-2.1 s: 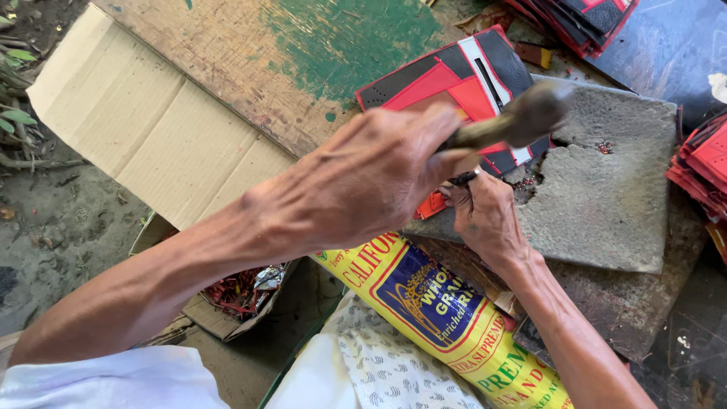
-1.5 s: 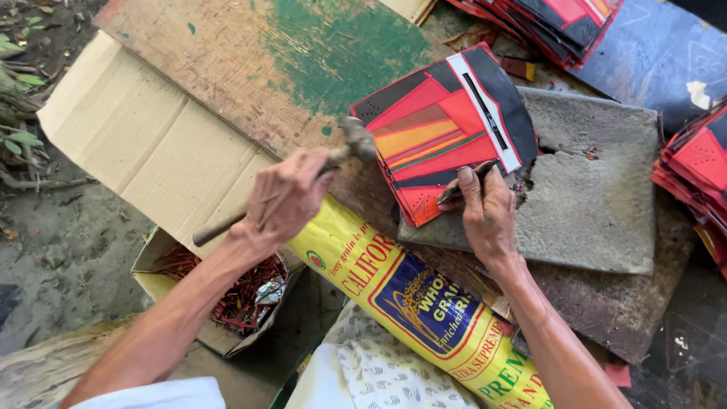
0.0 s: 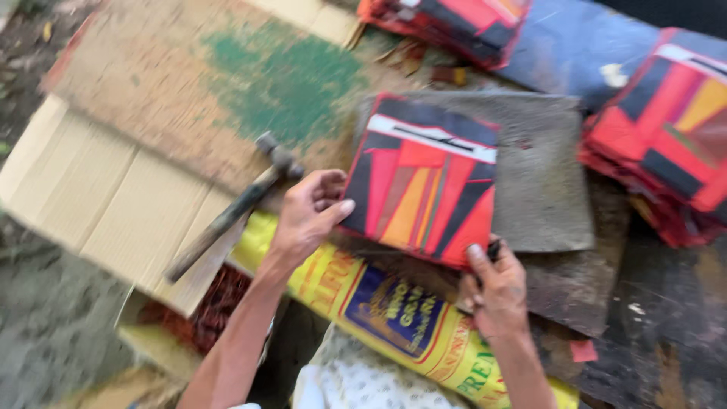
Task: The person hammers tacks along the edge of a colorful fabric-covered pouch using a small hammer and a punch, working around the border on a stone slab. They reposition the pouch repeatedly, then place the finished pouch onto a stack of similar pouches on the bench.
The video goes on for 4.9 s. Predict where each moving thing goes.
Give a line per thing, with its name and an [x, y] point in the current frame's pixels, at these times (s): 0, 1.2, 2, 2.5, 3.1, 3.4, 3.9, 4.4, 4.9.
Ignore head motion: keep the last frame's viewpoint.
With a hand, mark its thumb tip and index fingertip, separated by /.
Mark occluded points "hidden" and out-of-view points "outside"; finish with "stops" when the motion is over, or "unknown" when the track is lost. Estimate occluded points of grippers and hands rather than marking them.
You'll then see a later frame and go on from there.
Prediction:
thin black metal punch: [492, 252] outside [476, 148] [480, 144] [484, 142] [539, 138] [489, 179] [497, 205] [439, 214]
patchwork pouch with thin green stripe: [420, 182] [688, 121] [678, 124] stops
patchwork pouch with white stripe and brown triangle: [460, 14] [460, 14] [460, 14] outside outside [494, 62] [418, 146] [387, 170] [379, 168]
left hand: [350, 204]/[346, 178] [620, 137]/[613, 94] [428, 15]/outside outside outside [363, 33]/[356, 12] [347, 144]/[345, 118] [339, 187]/[339, 162] [345, 210]/[346, 174]
right hand: [479, 250]/[478, 240] outside [478, 142]/[480, 136] [477, 142]/[480, 139] [484, 138]/[487, 131] [530, 119]/[510, 129] [464, 174]/[467, 172] [489, 204]/[474, 203] [412, 224]/[432, 213]

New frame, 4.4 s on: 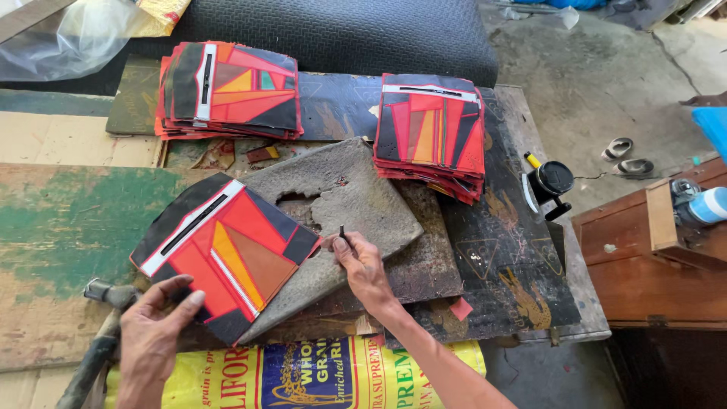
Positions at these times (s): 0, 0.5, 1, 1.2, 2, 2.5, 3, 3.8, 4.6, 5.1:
thin black metal punch: [343, 236] [302, 267] [285, 269] [293, 260] [300, 260] [295, 265] [285, 262] stops
patchwork pouch with white stripe and brown triangle: [231, 256] [227, 257] [213, 250] [221, 246] [224, 238] [221, 239] [216, 241] [216, 239] [222, 235] [223, 235]
left hand: [202, 292]/[192, 269] [218, 310]/[206, 276] [206, 307]/[187, 270] [217, 305]/[201, 271] [227, 302]/[210, 267] [228, 302]/[206, 270] [232, 313]/[202, 270] [238, 317]/[216, 277] [243, 316]/[220, 281] [243, 319]/[219, 285]
right hand: [335, 239]/[327, 243] [284, 288]/[296, 270] [268, 292]/[280, 272] [271, 280]/[286, 264] [283, 277]/[294, 257] [282, 280]/[290, 265] [276, 265]/[280, 262] [276, 264]/[280, 261] [285, 261]/[288, 259] [284, 262]/[288, 257]

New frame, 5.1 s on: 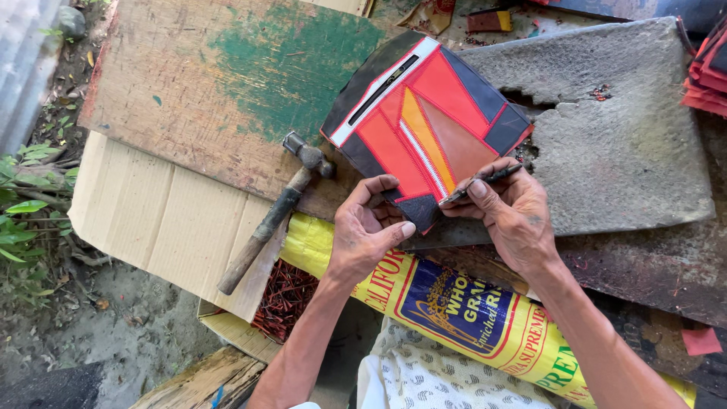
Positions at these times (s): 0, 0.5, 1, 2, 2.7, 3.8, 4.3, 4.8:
ball-peen hammer: [282, 208] [282, 208] [282, 208] [282, 208] [276, 210] [359, 193] [341, 197] [346, 197]
thin black metal punch: [482, 183] [483, 182] [476, 187] [444, 189] [438, 195] [437, 195] [443, 185] [431, 210]
left hand: [411, 228]/[396, 181] [413, 228]/[397, 183] [412, 228]/[400, 186] [408, 227]/[396, 185] [304, 194]/[285, 183] [373, 213]/[348, 208] [360, 212]/[335, 206] [369, 224]/[354, 197]
right hand: [477, 183]/[483, 178] [480, 183]/[484, 176] [464, 191]/[473, 181] [441, 191]/[440, 191] [427, 201]/[433, 196] [436, 189]/[438, 183] [438, 184]/[438, 185] [431, 199]/[430, 193]

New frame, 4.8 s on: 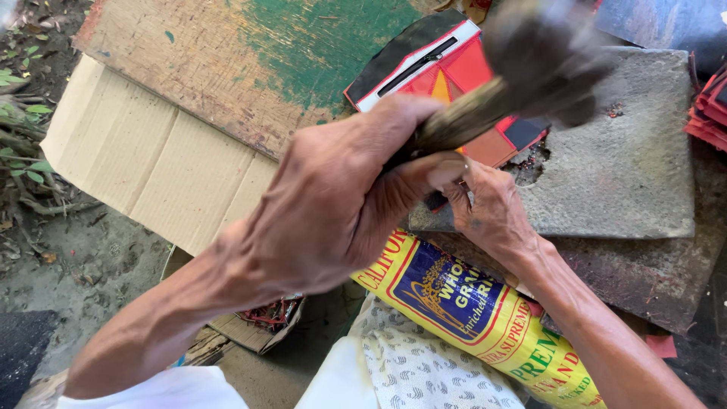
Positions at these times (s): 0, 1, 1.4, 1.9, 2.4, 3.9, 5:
ball-peen hammer: [432, 134] [398, 163] [422, 158] [415, 165] [407, 163] [354, 211] [331, 186]
thin black metal punch: [443, 193] [465, 166] [454, 172] [447, 181] [455, 173] [478, 170] [464, 170]
left hand: [440, 169]/[424, 143] [407, 184]/[381, 174] [431, 179]/[407, 167] [417, 183]/[392, 177] [413, 183]/[390, 172] [370, 217]/[365, 207] [361, 183]/[355, 174]
right hand: [445, 182]/[445, 177] [458, 167]/[456, 167] [451, 171]/[449, 162] [450, 169]/[449, 149] [460, 163]/[450, 145] [473, 170]/[469, 174] [451, 170]/[458, 170]

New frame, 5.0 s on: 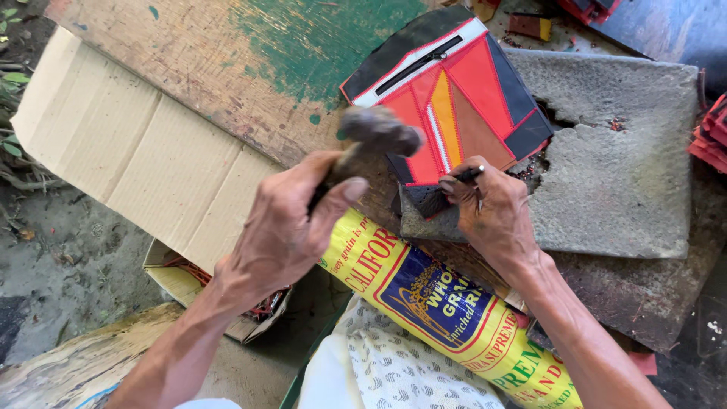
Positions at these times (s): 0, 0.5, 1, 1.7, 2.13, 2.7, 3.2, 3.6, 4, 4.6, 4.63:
ball-peen hammer: [320, 193] [481, 158] [358, 198] [351, 199] [351, 197] [336, 212] [365, 181] [364, 194] [377, 226] [372, 221] [373, 222]
thin black metal punch: [461, 177] [477, 180] [492, 184] [479, 194] [476, 194] [529, 202] [499, 237] [483, 225] [475, 223] [507, 223] [511, 215]
patchwork pouch with white stripe and brown triangle: [446, 106] [446, 106] [446, 106] [446, 106] [446, 106] [446, 106] [456, 113] [451, 119] [442, 116] [430, 115] [430, 115]
left hand: [353, 190]/[347, 178] [493, 196]/[483, 153] [376, 204]/[359, 201] [370, 203]/[356, 201] [369, 204]/[356, 201] [372, 202]/[355, 204] [396, 154]/[380, 153] [397, 165]/[379, 161] [416, 207]/[392, 200] [410, 207]/[388, 198] [410, 207]/[387, 198]
right hand: [448, 177]/[455, 176] [450, 189]/[449, 186] [482, 179]/[480, 182] [470, 196]/[467, 194] [466, 195]/[463, 193] [535, 191]/[529, 190] [487, 224]/[475, 218] [461, 224]/[461, 224] [453, 223]/[457, 228] [529, 201]/[498, 202] [530, 197]/[498, 199]

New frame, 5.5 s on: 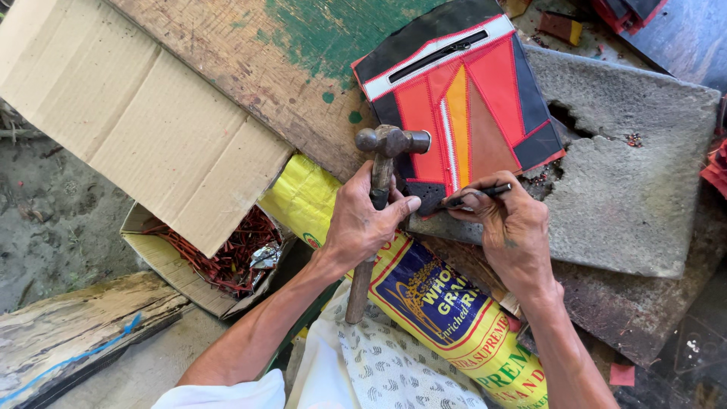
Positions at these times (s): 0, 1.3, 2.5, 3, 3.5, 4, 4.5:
ball-peen hammer: [376, 208] [305, 230] [374, 177] [375, 183] [372, 228] stops
thin black metal punch: [473, 195] [471, 192] [491, 248] [482, 232] [479, 231] [498, 264] [484, 207]
patchwork pouch with white stripe and brown triangle: [457, 105] [460, 103] [469, 97] [467, 121] [463, 120] [451, 117] [451, 113]
left hand: [415, 199]/[393, 191] [339, 201]/[328, 213] [410, 148]/[386, 137] [418, 154]/[392, 138] [418, 210]/[402, 170] [420, 223]/[401, 185] [418, 221]/[401, 183]
right hand: [471, 193]/[469, 193] [466, 190]/[466, 193] [490, 226]/[476, 206] [463, 226]/[466, 236] [455, 226]/[457, 230] [527, 230]/[495, 232] [473, 206]/[479, 201]

